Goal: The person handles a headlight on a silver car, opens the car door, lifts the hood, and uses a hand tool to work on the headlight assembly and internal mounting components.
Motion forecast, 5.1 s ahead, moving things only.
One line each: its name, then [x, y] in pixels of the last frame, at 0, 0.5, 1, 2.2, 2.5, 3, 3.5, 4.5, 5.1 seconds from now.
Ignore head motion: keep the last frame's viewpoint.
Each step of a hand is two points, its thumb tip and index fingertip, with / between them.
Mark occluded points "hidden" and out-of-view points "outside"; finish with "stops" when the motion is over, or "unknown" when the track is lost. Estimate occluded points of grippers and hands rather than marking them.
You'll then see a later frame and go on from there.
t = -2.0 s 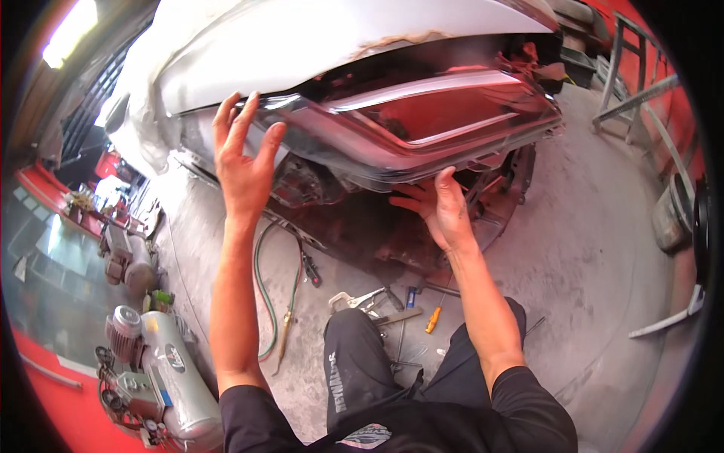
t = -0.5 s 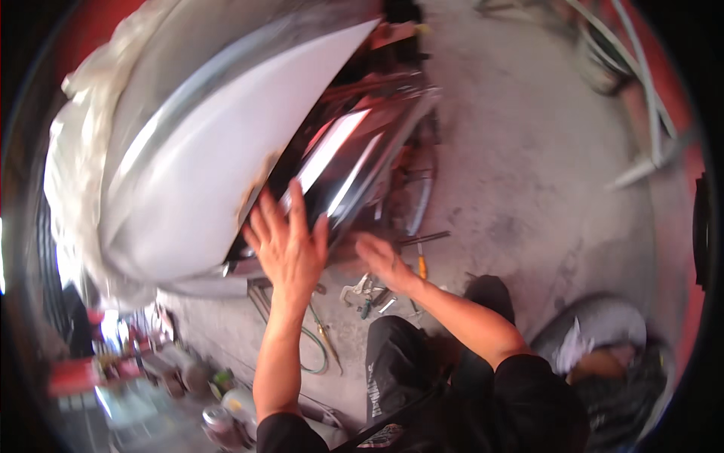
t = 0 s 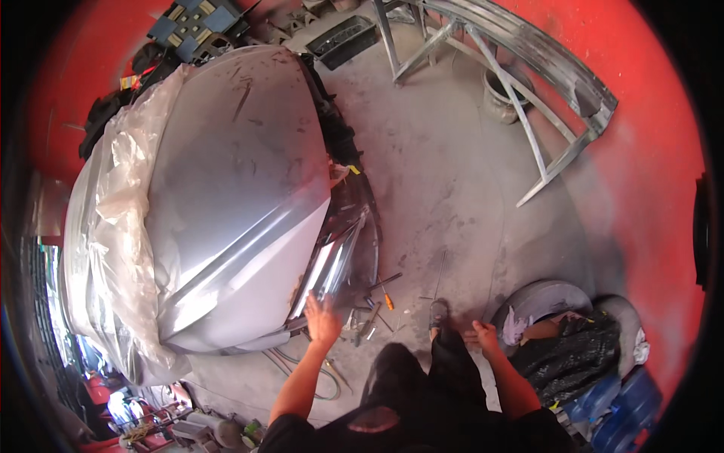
left hand: [339, 313]/[325, 291] [388, 264]/[386, 256] [343, 105]/[345, 105] outside outside/[449, 1] [416, 17]/[415, 22] [355, 10]/[358, 10] [279, 57]/[268, 55] [274, 57]/[265, 54]
right hand: [475, 318]/[471, 320] [459, 219]/[461, 227] [458, 55]/[464, 60] [518, 9]/[523, 16] [527, 12]/[534, 18] outside outside/[342, 4] [339, 69]/[340, 76] [337, 77]/[339, 79]

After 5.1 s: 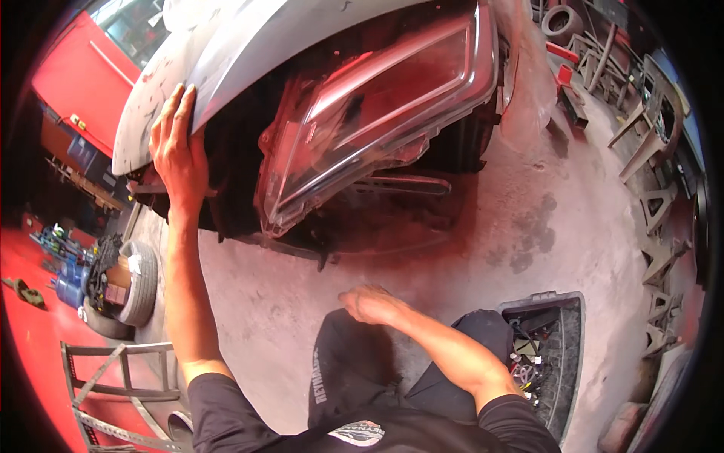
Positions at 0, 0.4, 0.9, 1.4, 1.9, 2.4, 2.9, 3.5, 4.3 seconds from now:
left hand: [196, 120]/[193, 88] [255, 140]/[252, 102] [409, 70]/[375, 26] [360, 79]/[323, 44] [386, 81]/[364, 36] [360, 101]/[351, 47] [315, 106]/[311, 65] [224, 98]/[211, 68] [226, 104]/[216, 62]
right hand: [353, 308]/[352, 307] [356, 302]/[355, 302] [370, 296]/[370, 296] [370, 294]/[375, 291] [373, 291]/[376, 289] [374, 285]/[374, 287] [369, 276]/[366, 276] [374, 277]/[371, 276] [376, 282]/[375, 279]

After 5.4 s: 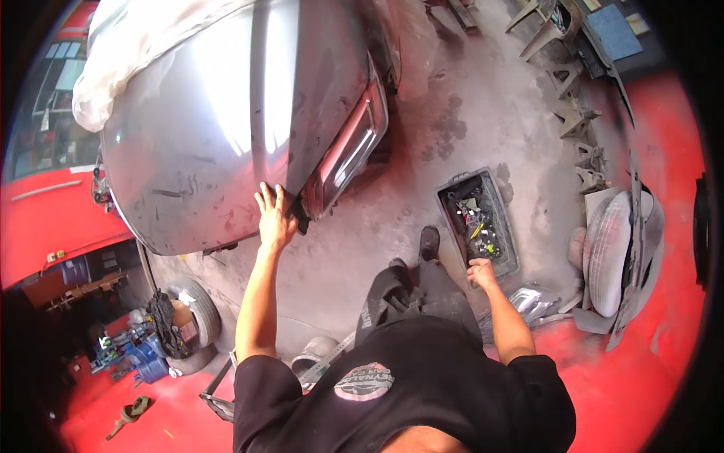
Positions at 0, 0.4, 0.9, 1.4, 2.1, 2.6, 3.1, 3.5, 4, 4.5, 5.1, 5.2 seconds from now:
left hand: [291, 219]/[278, 186] [296, 215]/[283, 184] [328, 285]/[326, 272] [289, 268]/[289, 263] [301, 283]/[300, 278] [301, 302]/[300, 300] [277, 329]/[279, 327] [260, 318]/[263, 316] [211, 300]/[214, 299] [174, 252]/[178, 250] [141, 221]/[139, 215] [141, 218]/[137, 211]
right hand: [475, 269]/[467, 261] [467, 266]/[459, 257] [408, 217]/[410, 201] [376, 117]/[378, 84] [396, 228]/[386, 226] [328, 248]/[322, 243] [229, 282]/[226, 276] [185, 263]/[181, 259] [149, 236]/[142, 232] [159, 237]/[150, 227] stops

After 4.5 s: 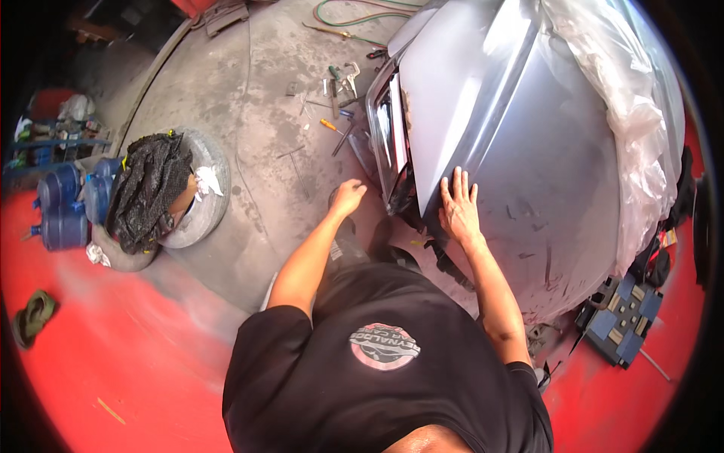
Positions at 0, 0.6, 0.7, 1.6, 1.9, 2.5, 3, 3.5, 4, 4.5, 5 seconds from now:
left hand: [364, 188]/[358, 182] [399, 108]/[394, 89] [401, 104]/[400, 82] [360, 193]/[358, 184] [332, 228]/[329, 221] [363, 244]/[362, 240] [523, 304]/[532, 301] [528, 304]/[539, 292] [565, 299]/[577, 291] [582, 305]/[588, 297] [596, 302]/[597, 295]
right hand: [446, 211]/[447, 179] [446, 209]/[448, 183] [443, 210]/[447, 183] [441, 206]/[442, 181] [405, 297]/[408, 281] [413, 332]/[418, 325] [390, 357]/[393, 354] [472, 369]/[472, 365] [489, 376]/[488, 372] [540, 356]/[539, 352] [552, 328]/[552, 324]

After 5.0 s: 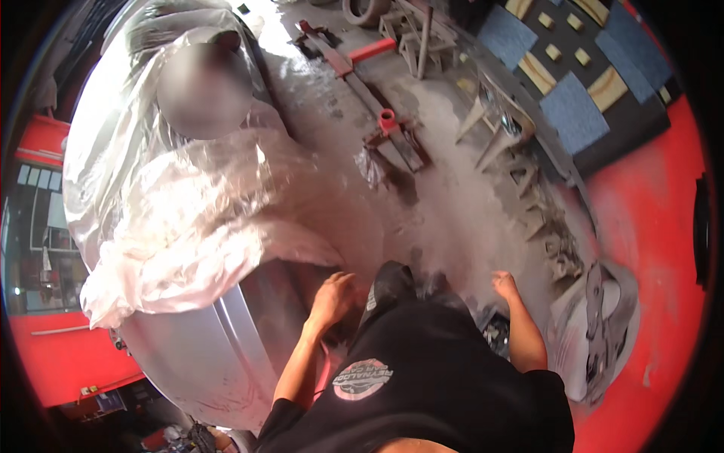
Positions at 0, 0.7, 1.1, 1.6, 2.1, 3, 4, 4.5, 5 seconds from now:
translucent plastic car cover sheet: [170, 170] [170, 170] [170, 170] [170, 170] [170, 170] [158, 126] [156, 106] [168, 75] [153, 46]
dark car door: hidden [245, 87] [245, 87] [245, 87] [245, 87] [245, 87] [245, 87] [226, 76] [213, 68]
left hand: [354, 292]/[351, 275] [230, 181]/[214, 169] [228, 184]/[214, 173] [214, 170]/[202, 159] [282, 79]/[278, 77] [197, 22]/[194, 25] [222, 40]/[215, 47] [217, 38]/[215, 48] [233, 31]/[237, 35]
right hand: [493, 280]/[491, 272] [460, 182]/[459, 177] [439, 146]/[438, 139] [432, 135]/[429, 131] [418, 93]/[415, 95] [272, 26]/[272, 21] [172, 14]/[164, 12] [174, 22]/[170, 25] outside

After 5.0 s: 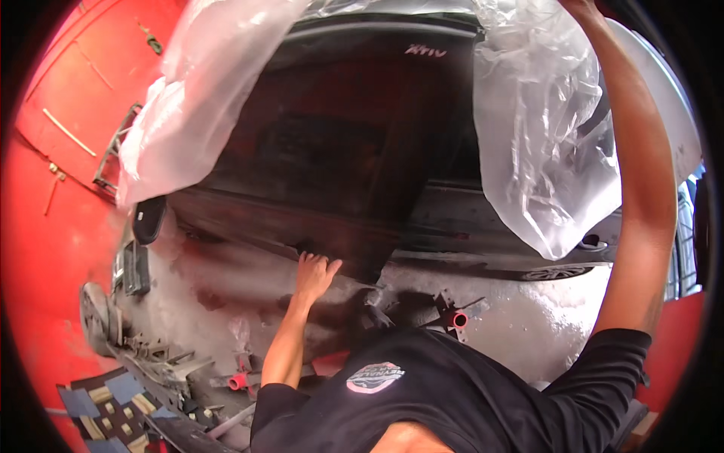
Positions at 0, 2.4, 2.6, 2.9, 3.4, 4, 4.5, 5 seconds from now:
translucent plastic car cover sheet: [515, 91] hidden [332, 132] [372, 126] [301, 138] stops
dark car door: [311, 204] [174, 283] [174, 283] [174, 283] [194, 282] [204, 316] [199, 319] [198, 312]
left hand: [338, 264]/[326, 265] [248, 238]/[233, 240] [217, 179]/[209, 180] [249, 88]/[251, 82] [255, 293]/[248, 287] [262, 308]/[249, 311] stops

